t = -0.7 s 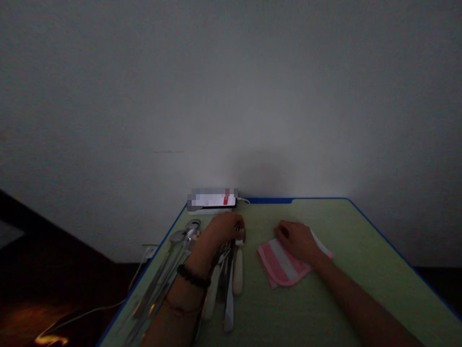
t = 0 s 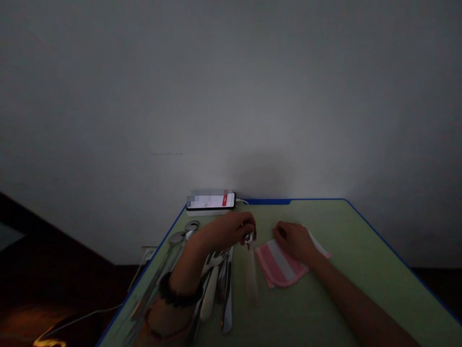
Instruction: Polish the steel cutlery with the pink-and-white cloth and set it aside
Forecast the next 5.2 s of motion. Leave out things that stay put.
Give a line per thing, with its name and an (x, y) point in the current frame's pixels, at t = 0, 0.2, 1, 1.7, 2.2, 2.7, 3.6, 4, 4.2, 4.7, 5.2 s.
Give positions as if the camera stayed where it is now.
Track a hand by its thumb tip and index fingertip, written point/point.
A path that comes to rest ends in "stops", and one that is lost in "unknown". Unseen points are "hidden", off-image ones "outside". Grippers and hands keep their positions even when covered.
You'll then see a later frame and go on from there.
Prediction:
steel fork with white handle: (251, 264) (250, 259) (251, 233) (262, 220) (273, 206) (274, 202) (275, 196) (286, 206) (284, 215) (278, 241) (268, 260)
pink-and-white striped cloth: (287, 260) (287, 260) (311, 219) (308, 201) (311, 224) (294, 190) (307, 175) (299, 193) (288, 194) (305, 236) (297, 255)
left hand: (253, 228)/(254, 236) (259, 228)/(258, 236) (266, 220)/(269, 226) (262, 216)/(256, 236) (268, 212)/(265, 223) (293, 222)/(288, 234) (275, 205)/(271, 218) (289, 216)/(289, 224) (297, 231)/(299, 239) (285, 256)/(279, 265) (268, 277)/(264, 290)
right hand: (276, 230)/(280, 236) (276, 233)/(280, 236) (312, 199)/(305, 197) (321, 183)/(312, 182) (309, 189)/(295, 195) (307, 185)/(290, 194) (323, 177)/(317, 171) (310, 188)/(295, 191) (301, 189)/(290, 192) (316, 232)/(307, 236) (307, 249)/(300, 251)

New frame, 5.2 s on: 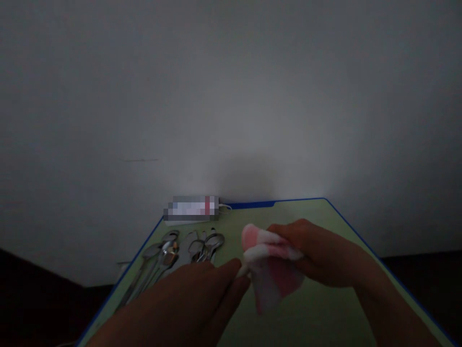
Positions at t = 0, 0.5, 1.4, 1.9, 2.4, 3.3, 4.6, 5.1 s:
steel fork with white handle: (243, 271) (243, 234) (245, 184) (238, 200) (241, 196) (247, 186) (258, 208) (249, 216)
pink-and-white striped cloth: (270, 264) (268, 225) (263, 171) (254, 182) (255, 180) (279, 186) (274, 188) (279, 215)
left hand: (239, 291)/(237, 305) (251, 240)/(249, 260) (242, 185)/(243, 195) (242, 198)/(243, 211) unknown
right hand: (279, 257)/(272, 259) (269, 219)/(266, 220) (280, 165)/(261, 166) (262, 174)/(256, 182) (261, 173)/(253, 180) (280, 179)/(270, 177) (275, 176)/(271, 180) (277, 208)/(270, 212)

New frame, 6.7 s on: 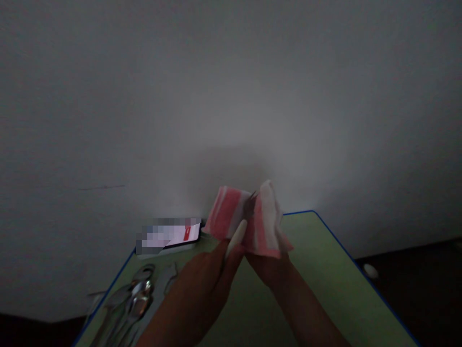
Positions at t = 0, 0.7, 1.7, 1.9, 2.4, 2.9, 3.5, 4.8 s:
steel fork with white handle: (239, 233) (234, 250) (219, 237) (228, 238) (226, 231) (234, 238) (242, 231) hidden
pink-and-white striped cloth: (248, 220) (256, 233) (255, 235) (257, 238) (252, 225) (267, 214) (252, 221) (244, 302)
left hand: (239, 254)/(243, 257) (231, 270)/(229, 279) (198, 254)/(210, 237) (211, 254)/(219, 236) (209, 247)/(218, 233) (211, 268)/(215, 251) (235, 266)/(234, 265) (229, 271)/(230, 286)
right hand: (258, 210)/(238, 206) (256, 219)/(255, 224) (256, 223)/(250, 221) (251, 231)/(256, 227) (261, 214)/(247, 210) (275, 202)/(267, 212) (256, 203)/(249, 202) (232, 292)/(234, 290)

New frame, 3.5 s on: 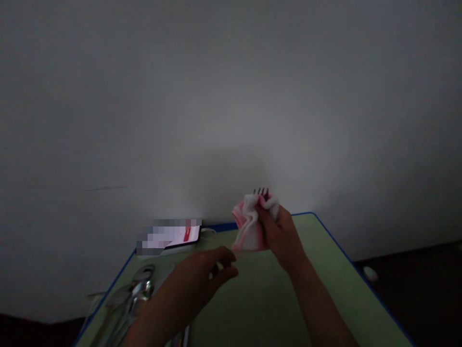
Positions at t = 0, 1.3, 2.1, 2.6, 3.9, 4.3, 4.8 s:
steel fork with white handle: (243, 231) hidden hidden (235, 271) (230, 259) (228, 262) (224, 253)
pink-and-white striped cloth: (253, 222) (244, 301) (256, 295) (260, 286) (254, 291) (251, 294) (274, 286)
left hand: (236, 265)/(235, 265) (230, 270)/(231, 285) (240, 270)/(238, 288) (224, 262)/(227, 279) (217, 248)/(216, 264) (222, 254)/(221, 271) (192, 246)/(187, 270)
right hand: (257, 204)/(250, 203) (233, 291)/(235, 289) (241, 286)/(242, 290) (251, 286)/(247, 282) (233, 276)/(247, 272) (228, 275)/(241, 276) (255, 269)/(264, 264)

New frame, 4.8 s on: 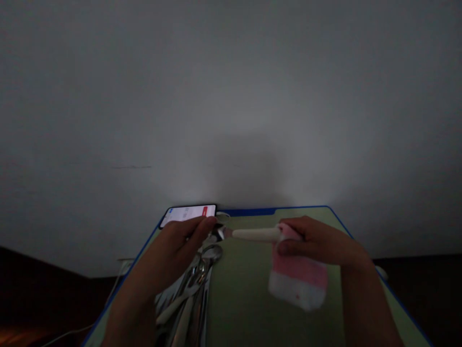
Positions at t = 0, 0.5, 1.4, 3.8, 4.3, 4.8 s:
steel fork with white handle: (245, 234) (250, 247) (239, 229) (254, 239) (250, 225) (253, 242)
pink-and-white striped cloth: (297, 270) (302, 287) (269, 269) (260, 203) (285, 205) hidden
left hand: (216, 223)/(211, 246) (222, 236)/(223, 248) (218, 213)/(217, 224) (261, 228)/(262, 247) (252, 239)/(245, 257) (261, 252)/(257, 265)
right hand: (277, 252)/(285, 249) (280, 267)/(292, 266) (262, 258)/(262, 252) (281, 191)/(263, 192) (274, 214)/(279, 198) unknown

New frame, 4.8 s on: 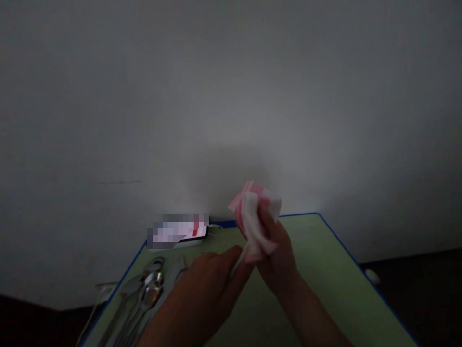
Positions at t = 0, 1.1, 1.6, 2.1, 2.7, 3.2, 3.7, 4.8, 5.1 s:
steel fork with white handle: (242, 256) (233, 256) (232, 254) (228, 251) (204, 241) (199, 239) (202, 238) (210, 240) (210, 244)
pink-and-white striped cloth: hidden (262, 253) (253, 248) (246, 248) (215, 228) (215, 230) (218, 228) (226, 228) (225, 231)
left hand: (249, 266)/(246, 279) (236, 264)/(232, 277) (228, 262)/(223, 275) (225, 255)/(222, 267) (205, 242)/(207, 253) (198, 244)/(207, 237) (204, 241)/(212, 232) (213, 243)/(220, 239) (213, 247)/(220, 246)

